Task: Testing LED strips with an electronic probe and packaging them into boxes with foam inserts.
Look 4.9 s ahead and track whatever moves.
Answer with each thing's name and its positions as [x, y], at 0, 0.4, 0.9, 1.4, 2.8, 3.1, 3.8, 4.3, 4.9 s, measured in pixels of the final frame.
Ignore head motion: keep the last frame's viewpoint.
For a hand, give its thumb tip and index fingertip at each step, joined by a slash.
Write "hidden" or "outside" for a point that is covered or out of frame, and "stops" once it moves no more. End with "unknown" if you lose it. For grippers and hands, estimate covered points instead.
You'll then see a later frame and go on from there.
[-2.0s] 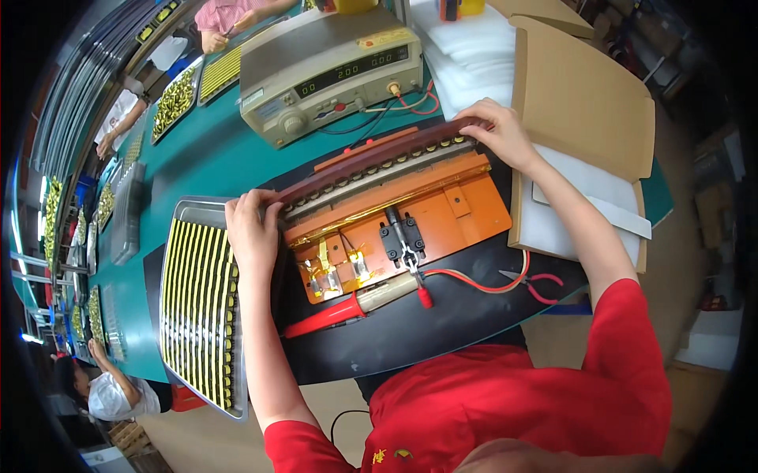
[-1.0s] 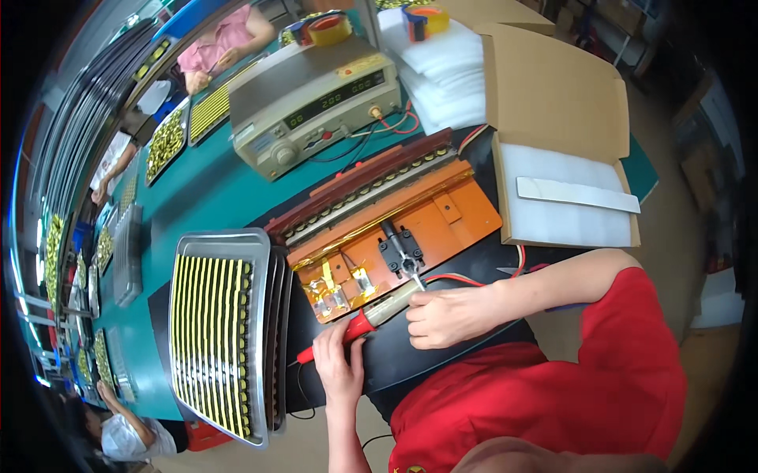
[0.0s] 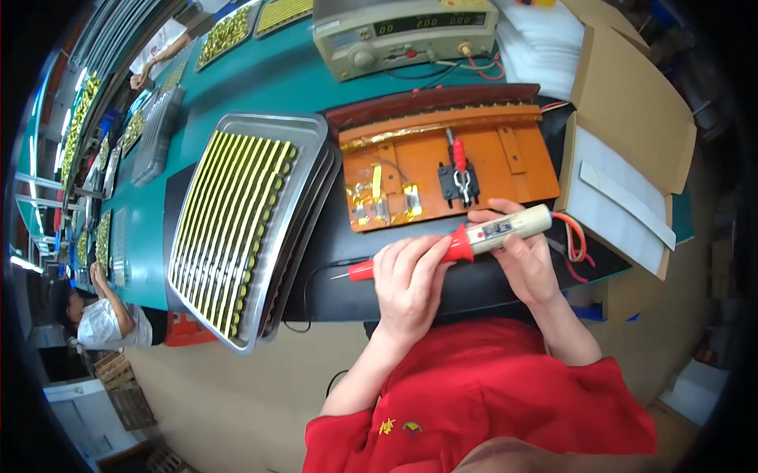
red and beige test probe: [462, 244] [463, 253] [527, 201] [493, 210] [500, 209] [502, 209] [494, 229] [495, 231] [532, 228]
thin black test probe: [353, 260] [353, 260] [372, 259] [344, 264] [328, 231] [323, 247] [324, 248] [329, 241] [330, 239]
left hand: [442, 262]/[447, 242] [444, 269]/[451, 251] [402, 272]/[380, 245] [353, 293]/[337, 266] [348, 221]/[342, 218] [340, 234]/[334, 229] [341, 234]/[336, 228] [345, 227]/[341, 223] [346, 226]/[341, 223]
right hand: [511, 236]/[492, 200] [499, 243]/[496, 218] [565, 205]/[568, 176] [526, 216]/[537, 182] [534, 217]/[541, 176] [534, 217]/[543, 177] [524, 241]/[539, 204] [525, 244]/[541, 207] [561, 253]/[580, 216]

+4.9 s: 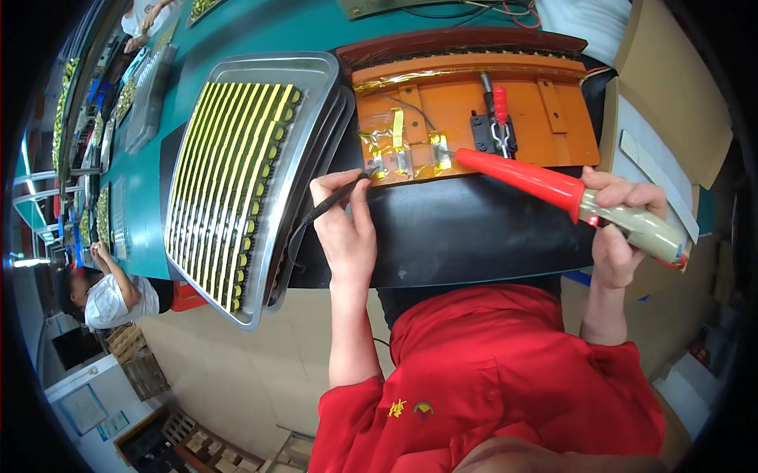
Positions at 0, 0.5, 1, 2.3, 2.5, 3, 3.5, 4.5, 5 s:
red and beige test probe: [574, 199] [568, 207] [570, 205] [551, 193] [532, 195] [528, 200] [568, 208] [567, 207] [535, 198]
thin black test probe: [338, 197] [323, 243] [345, 232] [336, 206] [336, 203] [337, 202] [347, 203] [351, 202] [334, 201]
left hand: [355, 182]/[349, 178] [346, 223]/[334, 219] [381, 204]/[372, 198] [355, 188]/[348, 183] [355, 186]/[348, 183] [363, 186]/[353, 181] [372, 187]/[362, 182] [372, 184]/[364, 180] [357, 185]/[349, 180]
right hand: [607, 234]/[632, 197] [592, 236]/[619, 204] [593, 229]/[620, 199] [596, 222]/[613, 174] [569, 219]/[594, 179] [565, 223]/[590, 187] [600, 236]/[626, 197] [599, 238]/[625, 200] [577, 220]/[604, 180]

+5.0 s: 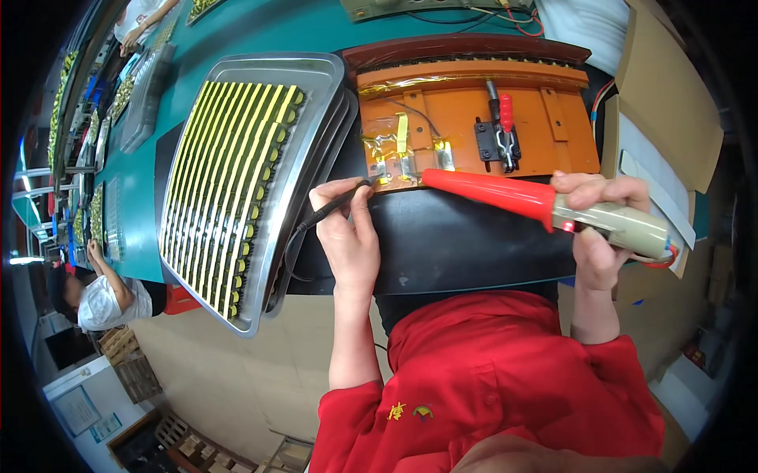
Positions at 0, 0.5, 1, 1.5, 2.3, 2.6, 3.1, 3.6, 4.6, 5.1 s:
red and beige test probe: [547, 207] [530, 219] [538, 220] [574, 216] [580, 211] [575, 224] [487, 201] stops
thin black test probe: [335, 205] [340, 201] [335, 203] [330, 201] [353, 188] [365, 205] [379, 170] [379, 170] hidden hidden
metal tray of yellow strips: [238, 188] [238, 188] [238, 188] [238, 188] [238, 188] [238, 188] [252, 182] [242, 181] stops
left hand: [361, 189]/[353, 183] [363, 188]/[354, 184] [362, 187]/[353, 184] [358, 187]/[350, 184] [380, 175]/[371, 171] [382, 221]/[354, 197] [261, 321]/[272, 308] [240, 314]/[264, 298] [238, 320]/[257, 295] [339, 329]/[340, 324]
right hand: [584, 229]/[611, 190] [566, 253]/[598, 214] [567, 248]/[598, 214] [603, 269]/[633, 218] [604, 255]/[636, 217] [606, 252]/[623, 214] [540, 238]/[526, 223] [343, 295]/[336, 242] [406, 369]/[388, 361] [310, 376]/[285, 340]

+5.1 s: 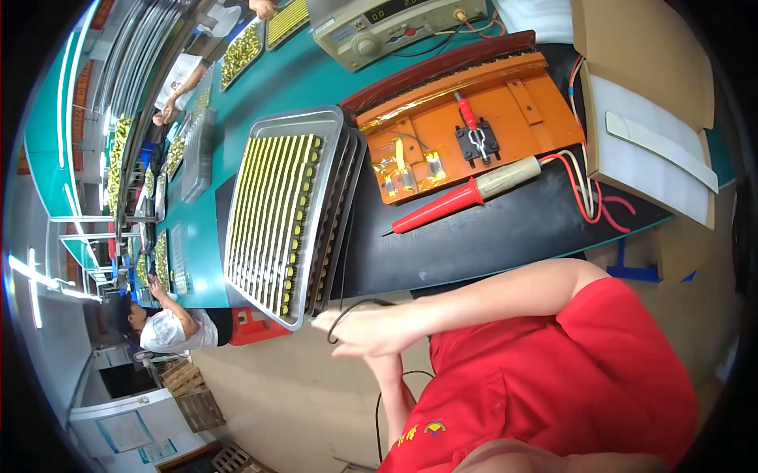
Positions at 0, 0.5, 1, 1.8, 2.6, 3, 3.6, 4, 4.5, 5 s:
long brown magnetic bar: [436, 64] [436, 64] [436, 64] [436, 64] [442, 26] [643, 48] [672, 107] [655, 114] [642, 114] [646, 117]
strip of yellow and black components: hidden hidden hidden [394, 92] [414, 46] [641, 51] [672, 97] [652, 102] [638, 102] [644, 109]
metal tray of yellow strips: [278, 216] [278, 212] [271, 189] stops
left hand: [374, 331]/[376, 328] [382, 329]/[348, 292] [320, 336]/[308, 335] [414, 245]/[416, 241] [425, 248]/[427, 240] [641, 199]/[652, 182] [639, 152]/[633, 124] [644, 162]/[636, 122] [648, 169]/[641, 129] [637, 170]/[631, 132]
right hand: [343, 367]/[323, 338] [407, 355]/[398, 340] [491, 265]/[478, 263] [445, 78]/[431, 76] [446, 35]/[427, 22] [661, 72]/[657, 49] [691, 127]/[690, 108] [674, 125]/[668, 109] [662, 122]/[654, 107] [654, 126]/[646, 109]

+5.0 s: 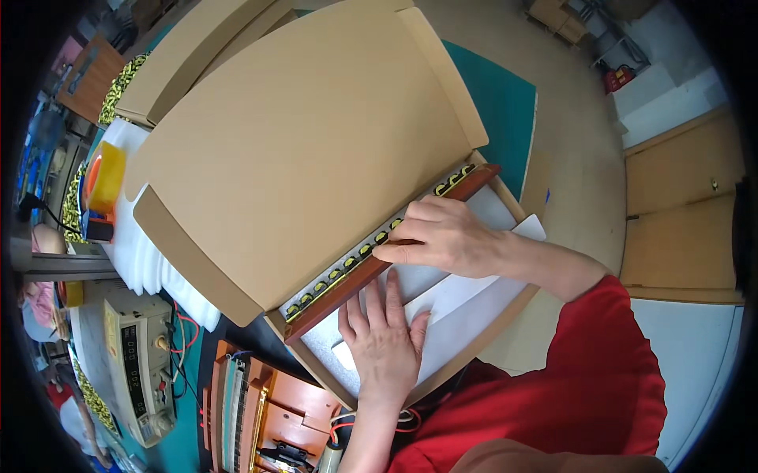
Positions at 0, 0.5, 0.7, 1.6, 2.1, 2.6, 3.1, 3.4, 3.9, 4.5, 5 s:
long brown magnetic bar: [391, 252] [381, 245] [373, 243] [371, 228] [362, 222] [362, 222] [369, 234] [373, 242] [368, 244] [367, 248] [346, 263]
strip of yellow and black components: [381, 238] [371, 241] [370, 247] [377, 236] [367, 241] [358, 245] [374, 248] [363, 246] [367, 260] [371, 277] [371, 277]
long white card strip: [444, 297] [444, 297] [444, 297] [444, 297] [457, 263] [370, 211] [375, 227] [372, 226] [364, 237] [363, 219] [344, 221]
left hand: [425, 315]/[387, 279] [417, 312]/[385, 275] [404, 311]/[383, 284] [361, 252]/[350, 243] [248, 408]/[240, 351] [367, 254]/[373, 248] [328, 252]/[361, 251] [340, 264]/[351, 255] [327, 263]/[343, 255] [337, 273]/[336, 260] [329, 274]/[334, 262]
right hand: [408, 256]/[383, 252] [399, 242]/[373, 242] [392, 241]/[371, 240] [413, 232]/[400, 217] [463, 279]/[439, 231] [363, 202]/[349, 188] [370, 216]/[368, 213] [367, 217]/[354, 217] [353, 246]/[350, 242] [345, 231]/[338, 223] [348, 199]/[332, 191]

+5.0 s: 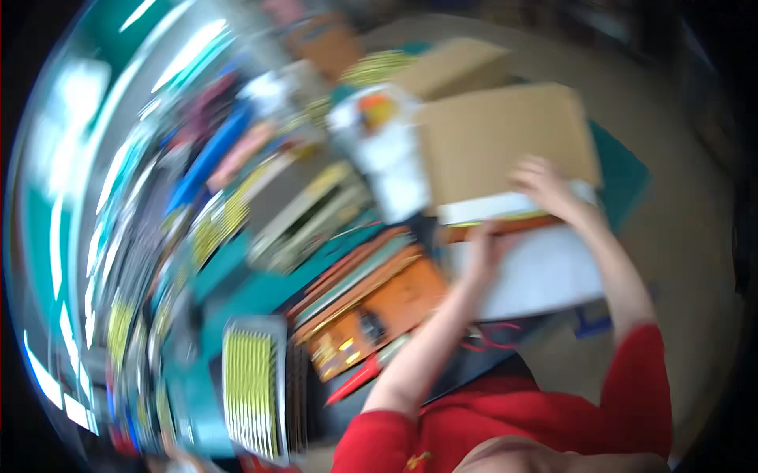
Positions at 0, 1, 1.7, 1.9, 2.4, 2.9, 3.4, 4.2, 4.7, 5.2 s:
long brown magnetic bar: [506, 227] [320, 361] [269, 401] [272, 401] [269, 398] [417, 409] [407, 394] [410, 401] stops
strip of yellow and black components: [270, 397] [270, 397] [270, 397] [277, 402] [278, 397] [415, 395] [403, 380] [408, 388] stops
long white card strip: [515, 202] hidden hidden hidden [533, 185] stops
left hand: [495, 224]/[500, 222] [296, 421]/[291, 411] [280, 454]/[275, 452] [281, 454]/[275, 453] [281, 460]/[278, 458] [350, 435]/[347, 429] [354, 425]/[334, 414] [350, 424]/[338, 419] stops
right hand: [522, 191]/[516, 182] [364, 265]/[348, 267] [268, 324]/[261, 325] [274, 326]/[265, 328] [276, 329]/[266, 329] [511, 360]/[490, 352] [483, 358]/[468, 353] [484, 375]/[479, 358] [487, 374]/[480, 358] [489, 372]/[482, 355]

